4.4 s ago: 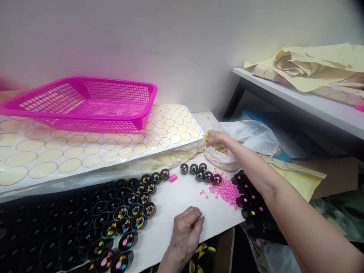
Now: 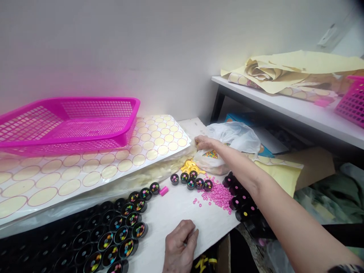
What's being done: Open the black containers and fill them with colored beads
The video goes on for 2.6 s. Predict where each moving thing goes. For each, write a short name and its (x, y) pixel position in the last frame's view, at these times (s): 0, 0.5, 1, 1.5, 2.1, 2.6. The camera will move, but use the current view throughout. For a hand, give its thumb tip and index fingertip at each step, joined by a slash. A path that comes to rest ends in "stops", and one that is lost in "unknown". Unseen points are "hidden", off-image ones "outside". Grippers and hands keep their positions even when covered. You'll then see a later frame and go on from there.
yellow disc lid: (196, 144) (198, 140) (220, 159) (227, 253) (199, 237) (182, 238)
black container with beads: (208, 185) (208, 185) (208, 185) (197, 201) (181, 225) (178, 229)
left hand: (196, 231)/(198, 238) (197, 230)/(199, 237) (208, 202)/(209, 191) (214, 190)/(216, 185) (189, 236)/(181, 215) (185, 236)/(186, 229)
right hand: (200, 150)/(197, 147) (200, 138)/(199, 137) (209, 160)/(214, 162) (227, 237)/(228, 239) (195, 240)/(197, 230) (180, 241)/(181, 231)

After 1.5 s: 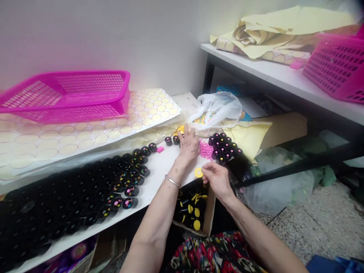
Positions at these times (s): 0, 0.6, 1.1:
yellow disc lid: (198, 173) (183, 171) (171, 170)
black container with beads: (185, 155) (173, 169) (170, 172)
left hand: (197, 144)/(198, 142) (178, 174)/(172, 163) (175, 174)/(175, 171)
right hand: (201, 168)/(202, 170) (182, 175)/(184, 171) (170, 174)/(172, 170)

